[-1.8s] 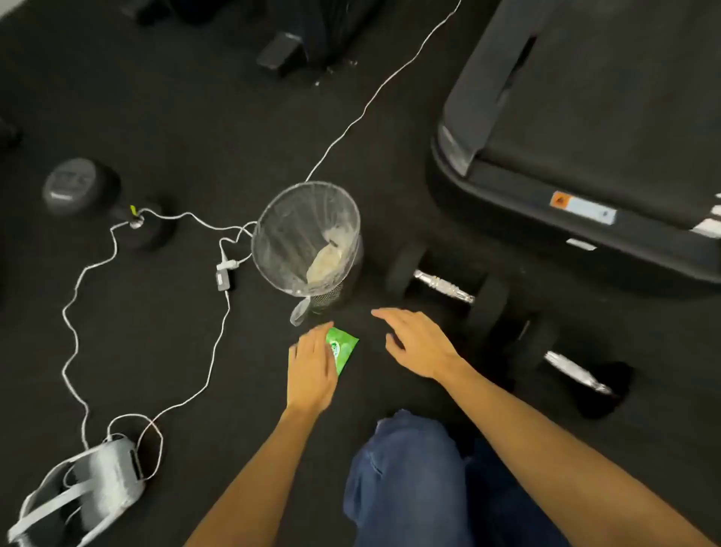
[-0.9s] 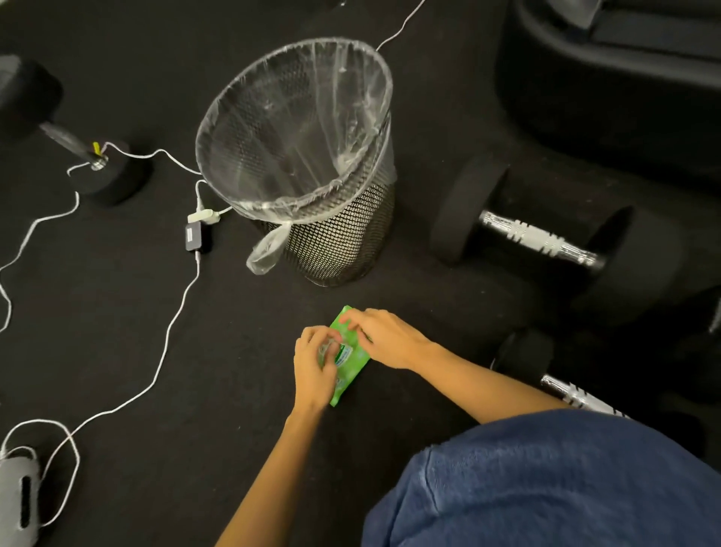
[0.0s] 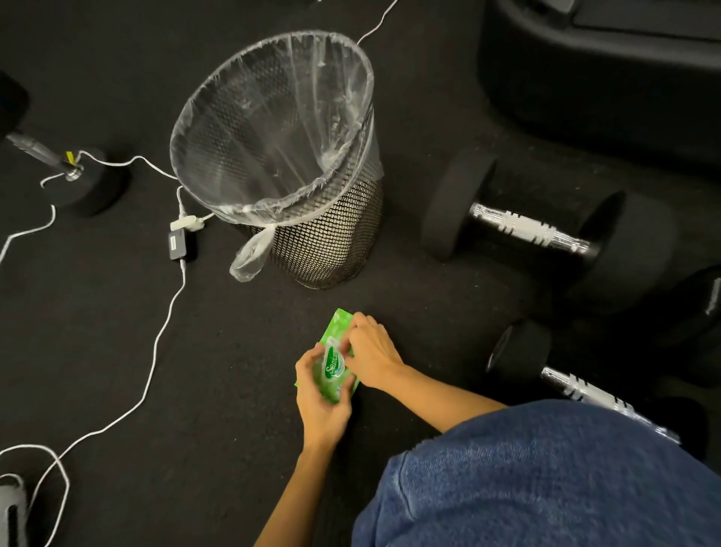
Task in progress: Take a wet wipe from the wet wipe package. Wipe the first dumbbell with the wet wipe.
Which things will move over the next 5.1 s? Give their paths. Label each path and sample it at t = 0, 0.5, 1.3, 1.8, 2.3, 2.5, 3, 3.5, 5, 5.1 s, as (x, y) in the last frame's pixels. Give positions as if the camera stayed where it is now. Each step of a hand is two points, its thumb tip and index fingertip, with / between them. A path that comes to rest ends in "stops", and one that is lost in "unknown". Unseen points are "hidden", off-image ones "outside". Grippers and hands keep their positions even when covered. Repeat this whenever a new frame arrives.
green wet wipe package: (333, 360) (339, 359) (340, 354) (381, 347) stops
white wet wipe: (333, 344) (347, 315) (473, 264) (531, 219) (550, 215) (538, 224) (517, 187) (483, 211) (495, 223) (494, 224)
left hand: (352, 378)/(325, 350) (353, 379)/(327, 345) (376, 357)/(365, 322) (519, 215)/(521, 214) (527, 229)/(528, 228) (518, 229)/(521, 233) (475, 151)/(478, 131) (482, 167)/(484, 146) stops
right hand: (339, 351)/(340, 344) (354, 313)/(357, 312) (477, 250)/(454, 246) (540, 220)/(540, 192) (594, 174)/(585, 170) (565, 191)/(565, 161) (530, 195)/(529, 177) (485, 226)/(491, 189) (496, 231)/(509, 184) (496, 227)/(509, 195)

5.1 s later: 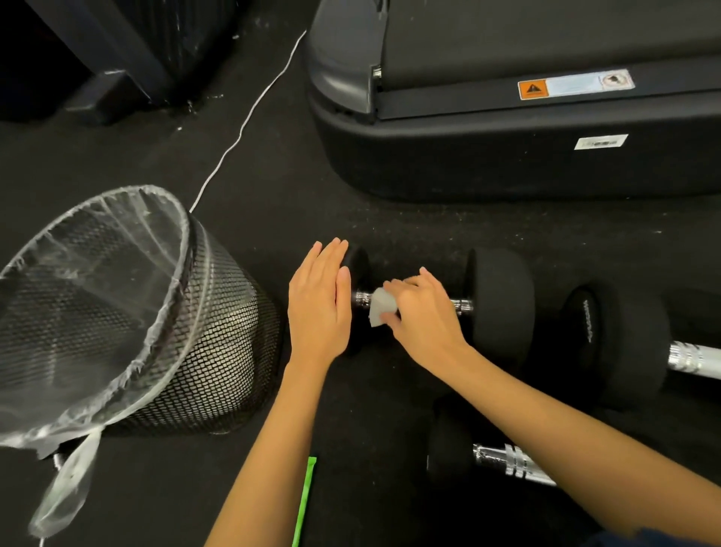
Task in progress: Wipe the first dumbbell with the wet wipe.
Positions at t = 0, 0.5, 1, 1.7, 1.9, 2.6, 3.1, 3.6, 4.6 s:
white wet wipe: (382, 306) (365, 299) (369, 308) (368, 309) (366, 307) (364, 306) (378, 313) (381, 309) (373, 314)
left hand: (340, 265)/(340, 242) (337, 275)/(336, 246) stops
right hand: (384, 309)/(385, 274) (380, 304)/(364, 282) (378, 312)/(365, 283) (387, 323)/(377, 298) (383, 322)/(372, 295) (380, 320)/(368, 294) (403, 335)/(382, 308) (384, 310)/(378, 296) (388, 327)/(366, 297)

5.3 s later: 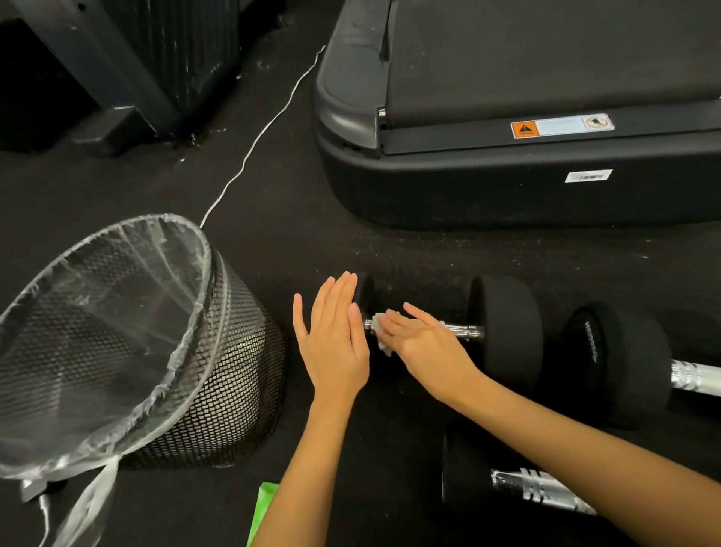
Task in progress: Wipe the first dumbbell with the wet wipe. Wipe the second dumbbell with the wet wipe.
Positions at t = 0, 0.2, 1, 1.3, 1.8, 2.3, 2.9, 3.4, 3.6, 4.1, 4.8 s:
white wet wipe: (382, 334) (376, 333) (376, 331) (379, 333) (382, 348) (424, 311) (424, 319) (439, 302) (437, 327) (446, 331) (460, 326)
left hand: (349, 302)/(349, 275) (349, 301)/(349, 274) (350, 301)/(350, 274) (351, 299)/(351, 274) (351, 300)/(353, 273) (400, 299)/(405, 294) (415, 310)/(419, 291) (436, 302)/(434, 302) (420, 337)/(426, 315) (416, 336)/(442, 314) (454, 343)/(464, 316)
right hand: (399, 340)/(377, 316) (388, 336)/(367, 305) (396, 358)/(380, 336) (390, 345)/(380, 326) (390, 360)/(374, 348) (432, 295)/(425, 284) (493, 313)/(507, 280) (498, 311)/(515, 278) stops

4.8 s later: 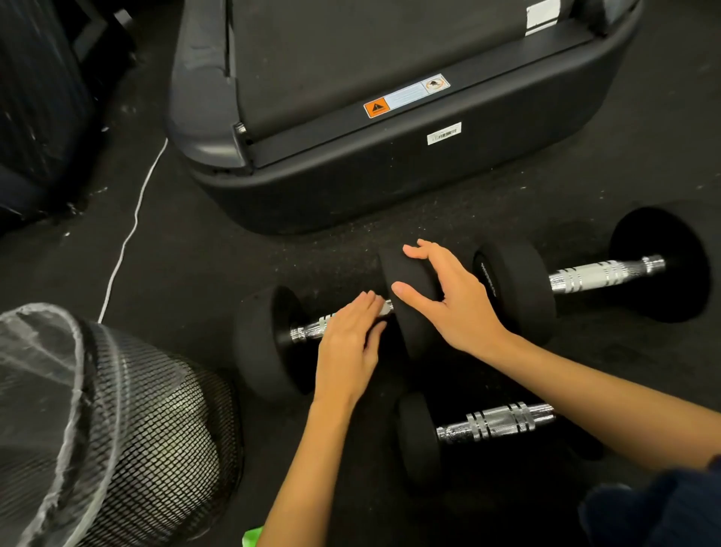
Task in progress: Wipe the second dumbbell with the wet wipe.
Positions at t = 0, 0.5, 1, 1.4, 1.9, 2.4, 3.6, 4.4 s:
white wet wipe: (379, 307) (355, 308) (362, 311) (364, 313) (371, 306) (373, 313) (363, 302) (364, 315)
left hand: (378, 325)/(378, 297) (354, 310)/(338, 298) (351, 314)/(349, 301) (365, 330)/(347, 305) (354, 325)/(356, 308) (365, 322)/(361, 304) (340, 303)/(318, 280) (356, 310)/(350, 303)
right hand: (398, 285)/(407, 246) (398, 283)/(406, 246) (367, 323)/(366, 301) (374, 297)/(370, 294) (382, 271)/(374, 272) (376, 276)/(371, 260) (380, 287)/(375, 249) (370, 299)/(367, 293)

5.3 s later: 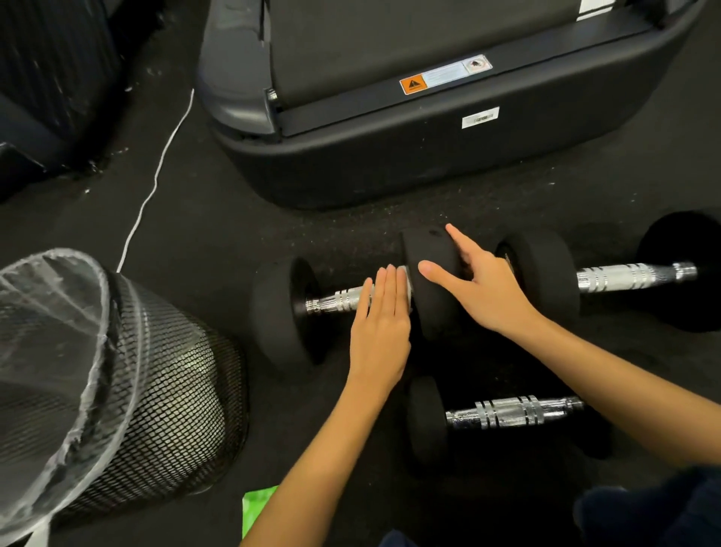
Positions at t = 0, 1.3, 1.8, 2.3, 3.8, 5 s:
white wet wipe: (407, 289) (405, 288) (406, 284) (406, 292) (403, 305) (405, 310)
left hand: (386, 321)/(394, 274) (390, 320)/(398, 273) (392, 309)/(399, 269) (387, 324)/(399, 276) (367, 343)/(394, 292) (385, 337)/(397, 284)
right hand: (422, 264)/(449, 218) (406, 294)/(448, 224) stops

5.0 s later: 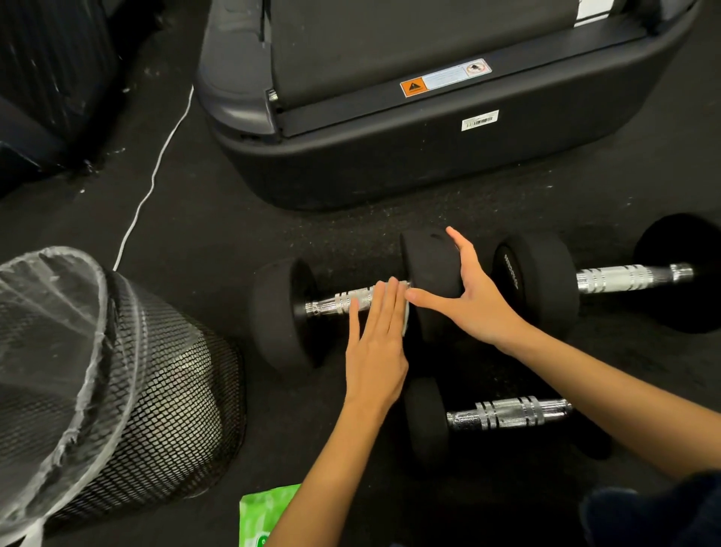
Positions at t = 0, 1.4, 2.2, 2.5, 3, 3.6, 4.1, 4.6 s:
white wet wipe: (404, 310) (403, 295) (406, 291) (389, 304) (406, 296) (333, 293) (358, 313) (404, 303)
left hand: (384, 337)/(396, 284) (384, 302)/(392, 278) (399, 298)/(398, 278) (373, 300)/(379, 279) (396, 304)/(399, 281) (328, 324)/(325, 285) (341, 334)/(338, 292) (395, 305)/(399, 281)

